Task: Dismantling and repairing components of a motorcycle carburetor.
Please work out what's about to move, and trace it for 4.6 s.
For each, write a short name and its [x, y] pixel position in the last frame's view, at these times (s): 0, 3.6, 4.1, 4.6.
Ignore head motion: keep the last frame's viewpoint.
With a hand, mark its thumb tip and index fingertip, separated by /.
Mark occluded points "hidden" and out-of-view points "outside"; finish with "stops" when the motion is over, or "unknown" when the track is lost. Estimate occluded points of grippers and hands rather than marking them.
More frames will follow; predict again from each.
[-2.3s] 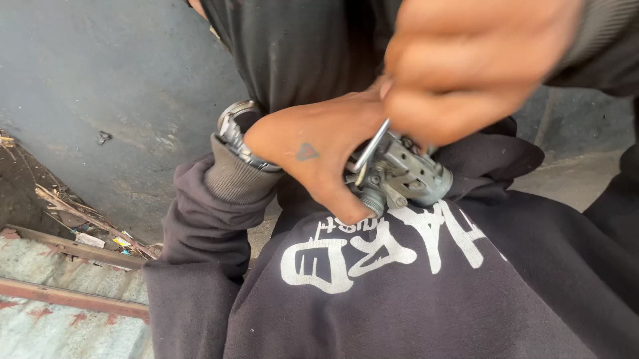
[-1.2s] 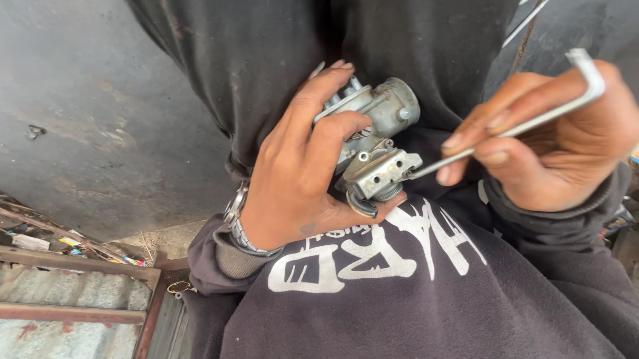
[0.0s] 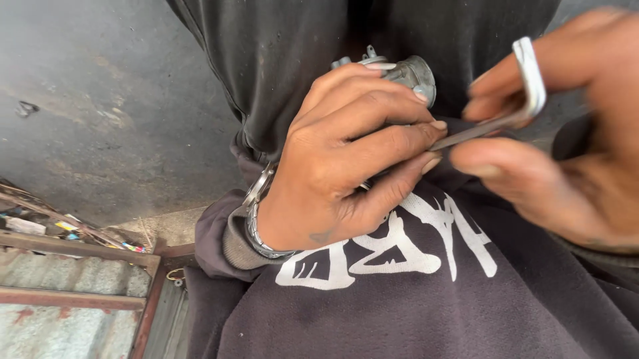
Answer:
grey metal carburetor body: [399, 80] [320, 135] [341, 128] [363, 120]
left hand: [434, 161]/[434, 141] [366, 165]/[367, 163] [396, 185]/[369, 139] [362, 188]/[360, 136]

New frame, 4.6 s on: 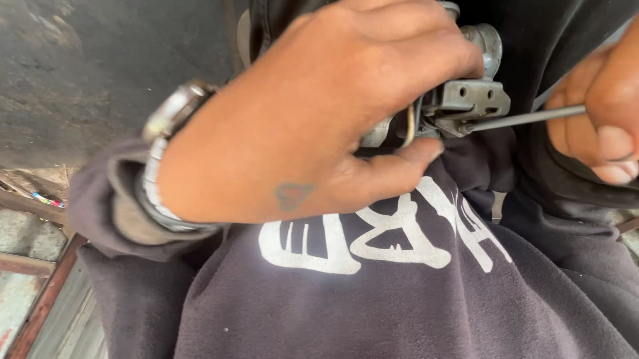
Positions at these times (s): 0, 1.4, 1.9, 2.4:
grey metal carburetor body: [464, 55] [482, 31] [486, 32] [486, 35]
L-shaped steel hex key: hidden [538, 123] [551, 132] [568, 143]
metal bracket with two holes: [471, 100] [480, 79] [474, 84] [473, 90]
small metal valve cover with bolt ears: [451, 127] [469, 109] [467, 111] [463, 119]
left hand: [408, 143]/[455, 72] [416, 122]/[450, 35] [407, 113]/[454, 41] [414, 104]/[463, 42]

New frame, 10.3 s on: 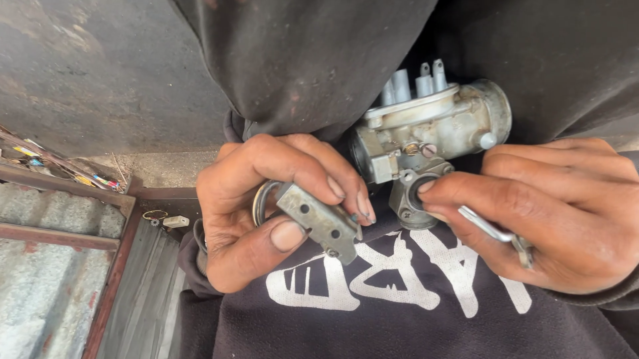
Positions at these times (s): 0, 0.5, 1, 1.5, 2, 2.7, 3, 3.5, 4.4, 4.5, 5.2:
grey metal carburetor body: [431, 132] [431, 132] [431, 132] [431, 132] [418, 170] [429, 181] [427, 169] [425, 115] [440, 196] [449, 190] [433, 162]
L-shaped steel hex key: [487, 225] [511, 219] [581, 223] [563, 254] [476, 263] [450, 218] [513, 105] [481, 35] [519, 185] [542, 207] [514, 218]
metal bracket with two holes: [319, 221] [317, 223] [316, 229] [316, 266] [315, 241] [335, 253] [376, 274] [403, 296] [510, 352] [499, 332] [473, 319]
small metal valve cover with bolt ears: [522, 251] [535, 248] [580, 248] [562, 272] [512, 284] hidden hidden hidden hidden hidden [521, 242]
left hand: [289, 221]/[323, 190] [287, 225]/[321, 190] [282, 233]/[321, 202] [386, 268]/[354, 236] [379, 222]/[347, 194] [386, 248]/[370, 238] [448, 310]/[410, 262] [428, 338]/[422, 279] outside/[541, 328] [501, 346]/[528, 307] [486, 336]/[472, 285]
right hand: [430, 214]/[434, 187] [445, 217]/[446, 183] [473, 227]/[474, 201] [490, 260]/[499, 236] [457, 241]/[452, 219] [456, 237]/[436, 218] [482, 143]/[473, 105] [470, 58]/[473, 50] [508, 228]/[494, 166] [546, 255]/[527, 186] [544, 258]/[532, 217]

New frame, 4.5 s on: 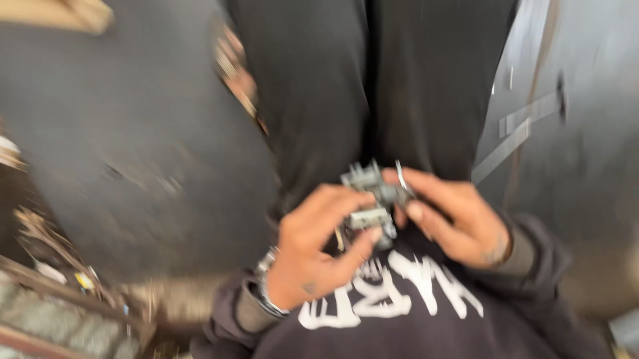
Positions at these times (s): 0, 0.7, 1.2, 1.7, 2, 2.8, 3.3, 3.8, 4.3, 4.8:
grey metal carburetor body: [371, 189] [361, 176] [361, 176] [361, 176] [361, 176] [361, 176] [361, 176] [359, 170] [361, 166] [363, 167]
L-shaped steel hex key: [402, 179] [391, 187] [393, 202] [408, 177] [401, 176] [410, 167] [406, 164] [397, 171] stops
metal bracket with two holes: [369, 219] [355, 212] [364, 200] [352, 204] [346, 201] [344, 197] [349, 200] [351, 207] [359, 202] [356, 203]
small metal valve cover with bolt ears: hidden [397, 198] [398, 198] [400, 198] [393, 199] [393, 196] [384, 191] [375, 197] [370, 191] [370, 191]
left hand: [377, 232]/[372, 199] [369, 227]/[346, 191] [368, 214]/[343, 194] [363, 211]/[329, 201] [359, 209]/[326, 199] [355, 204]/[323, 196] [360, 207]/[327, 198] [362, 215]/[329, 202] [369, 213]/[335, 198] [366, 215]/[334, 200]
right hand: [415, 206]/[392, 170] [407, 202]/[400, 186] [400, 212]/[396, 194] [406, 205]/[406, 176] [400, 207]/[401, 170] [407, 197]/[406, 165] [394, 189]/[390, 162] [392, 189]/[385, 175] stops

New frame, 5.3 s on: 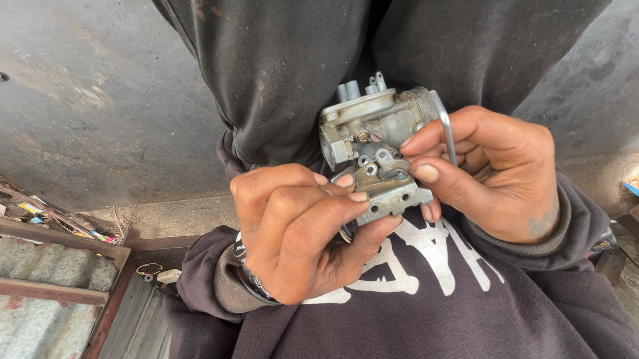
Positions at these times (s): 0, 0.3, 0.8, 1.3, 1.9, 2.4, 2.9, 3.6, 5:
grey metal carburetor body: [376, 125] [379, 124] [375, 121] [372, 121] [374, 125] [385, 129] [382, 137] [375, 137] [380, 122]
L-shaped steel hex key: [446, 130] [447, 137] [444, 138] [416, 135] [446, 151] [455, 158] [435, 175] [430, 174] [427, 176]
metal bracket with two holes: [387, 197] [385, 195] [389, 192] [393, 170] [398, 184] [405, 200] [397, 220] [402, 206] [379, 180]
left hand: [405, 215]/[354, 193] [404, 212]/[354, 189] [404, 204]/[357, 187] [410, 184]/[365, 162] [408, 193]/[369, 179] [420, 219]/[374, 204] [424, 231]/[376, 223] [413, 237]/[378, 192] [374, 210]/[374, 142]
right hand: [425, 167]/[413, 145] [443, 192]/[417, 148] [429, 192]/[411, 142] [432, 181]/[391, 151] [430, 190]/[413, 173] [431, 198]/[421, 180] [418, 218]/[393, 174] [405, 204]/[390, 175] [388, 215]/[392, 175]

